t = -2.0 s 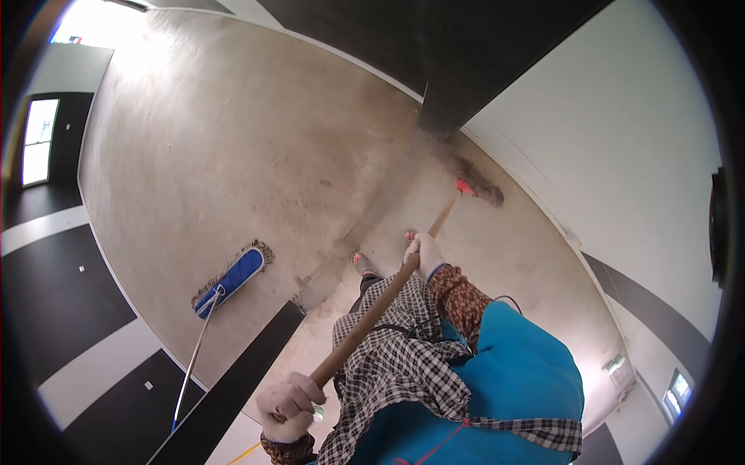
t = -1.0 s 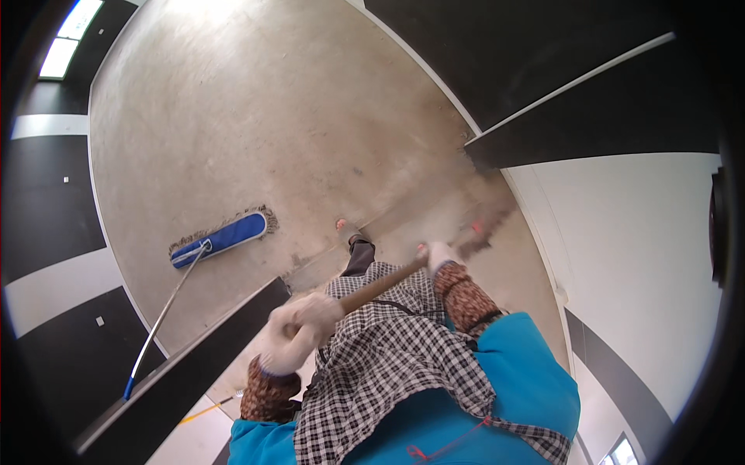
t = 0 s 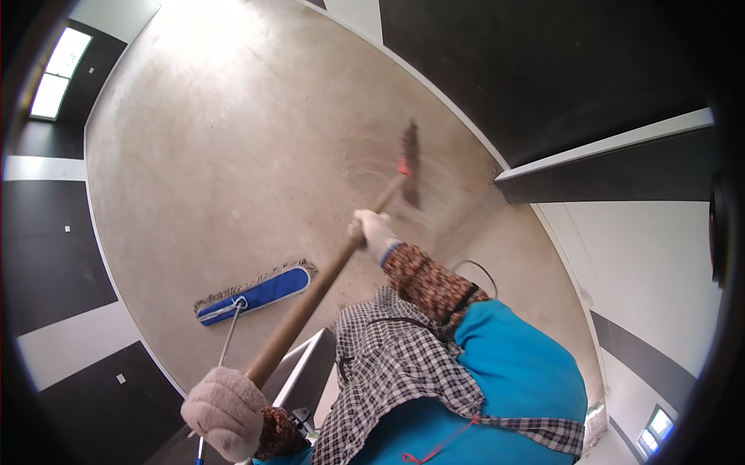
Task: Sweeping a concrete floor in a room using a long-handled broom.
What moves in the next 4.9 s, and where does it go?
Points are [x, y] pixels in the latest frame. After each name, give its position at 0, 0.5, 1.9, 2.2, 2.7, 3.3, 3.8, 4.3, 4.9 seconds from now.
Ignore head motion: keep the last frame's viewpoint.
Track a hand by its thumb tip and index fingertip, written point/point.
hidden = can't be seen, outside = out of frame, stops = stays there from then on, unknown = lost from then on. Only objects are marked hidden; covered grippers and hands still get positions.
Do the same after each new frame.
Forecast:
wooden-handled broom with red collar: [341, 258] [386, 206] [431, 101] [426, 90] [406, 95] [401, 109] [363, 97] [337, 67] [363, 93]
left hand: [254, 439]/[257, 433] [322, 298]/[324, 308] outside outside outside/[286, 4] [303, 6]/[288, 36] [216, 17]/[212, 49] [230, 9]/[225, 45] [253, 24]/[251, 49]
right hand: [358, 216]/[359, 221] [391, 189]/[388, 194] [424, 151]/[417, 152] [420, 132]/[417, 133] [412, 128]/[407, 131] [418, 142]/[415, 144] [382, 128]/[381, 131] [351, 93]/[350, 97] [386, 122]/[385, 125]

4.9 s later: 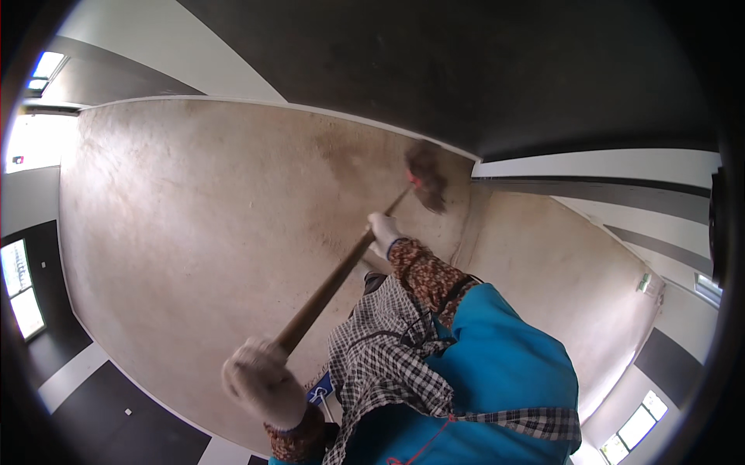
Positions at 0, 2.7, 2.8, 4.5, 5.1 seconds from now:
wooden-handled broom with red collar: [356, 253] [454, 394] [447, 377] [330, 242] [385, 282]
left hand: [234, 365]/[264, 383] [442, 371]/[450, 372] [452, 360]/[460, 362] [331, 207]/[332, 206] [389, 246]/[386, 251]
right hand: [370, 217]/[371, 221] [478, 419]/[438, 435] [473, 415]/[450, 416] [172, 192]/[231, 125] [253, 258]/[282, 231]

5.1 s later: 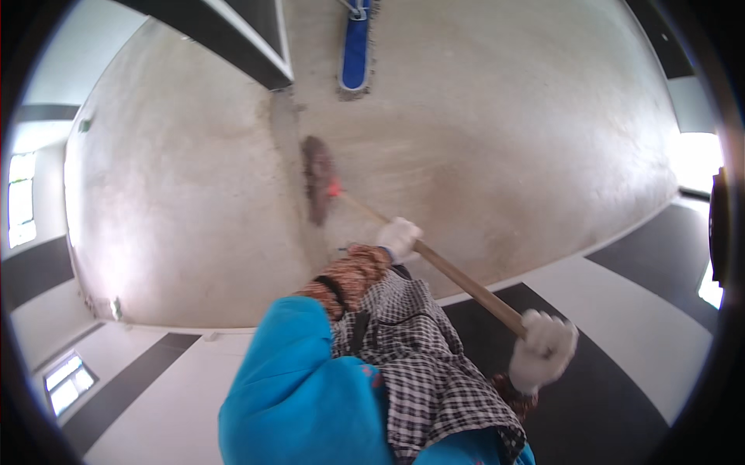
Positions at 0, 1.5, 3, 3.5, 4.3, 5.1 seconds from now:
wooden-handled broom with red collar: [428, 255] [297, 166] [364, 207] [437, 255] [474, 279] [500, 261]
left hand: [416, 252]/[415, 244] [327, 183]/[327, 181] [378, 220]/[378, 219] [428, 248]/[426, 246] [455, 264]/[451, 261] [477, 242]/[468, 236]
right hand: [580, 330]/[564, 352] [430, 261]/[416, 308] [502, 358]/[469, 378] [555, 456]/[533, 459] outside/[532, 464] outside

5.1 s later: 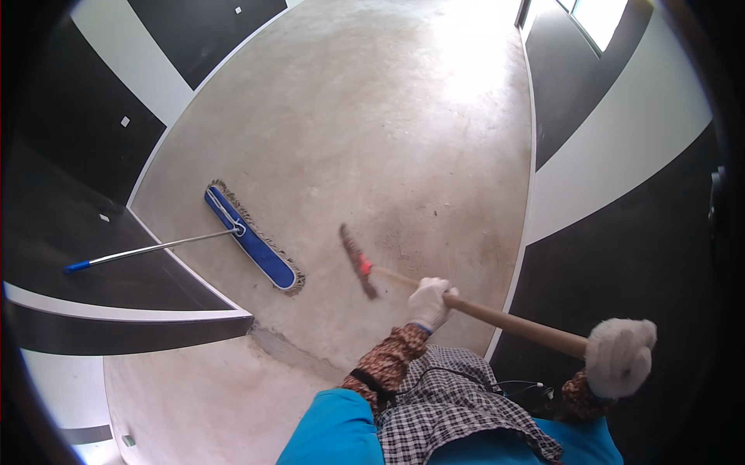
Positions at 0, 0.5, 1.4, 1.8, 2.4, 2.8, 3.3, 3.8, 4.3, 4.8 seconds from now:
wooden-handled broom with red collar: [461, 305] [390, 318] [434, 276] [411, 262] [394, 298] [383, 302] [372, 289] stops
left hand: [453, 291]/[444, 295] [389, 315]/[385, 313] [431, 278]/[431, 274] [392, 275]/[386, 274] [351, 413]/[353, 415] [330, 448]/[336, 447] [282, 440]/[289, 440] outside unknown
right hand: [640, 346]/[621, 366] [490, 304]/[493, 328] [588, 270]/[582, 310] [449, 191]/[465, 202] [365, 315]/[377, 314] [367, 330]/[377, 331] [381, 305]/[388, 304] [209, 350]/[214, 350] [237, 349]/[240, 343] [189, 399]/[194, 396]

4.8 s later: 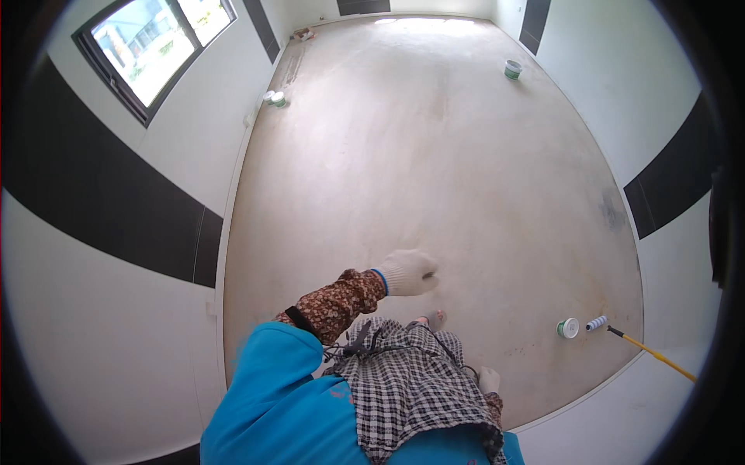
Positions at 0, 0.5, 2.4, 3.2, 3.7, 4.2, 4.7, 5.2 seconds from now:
left hand: [427, 282]/[414, 279] [328, 243]/[327, 241] [412, 452]/[414, 447] outside unknown
right hand: [481, 368]/[478, 371] [461, 387]/[454, 388] outside outside outside unknown

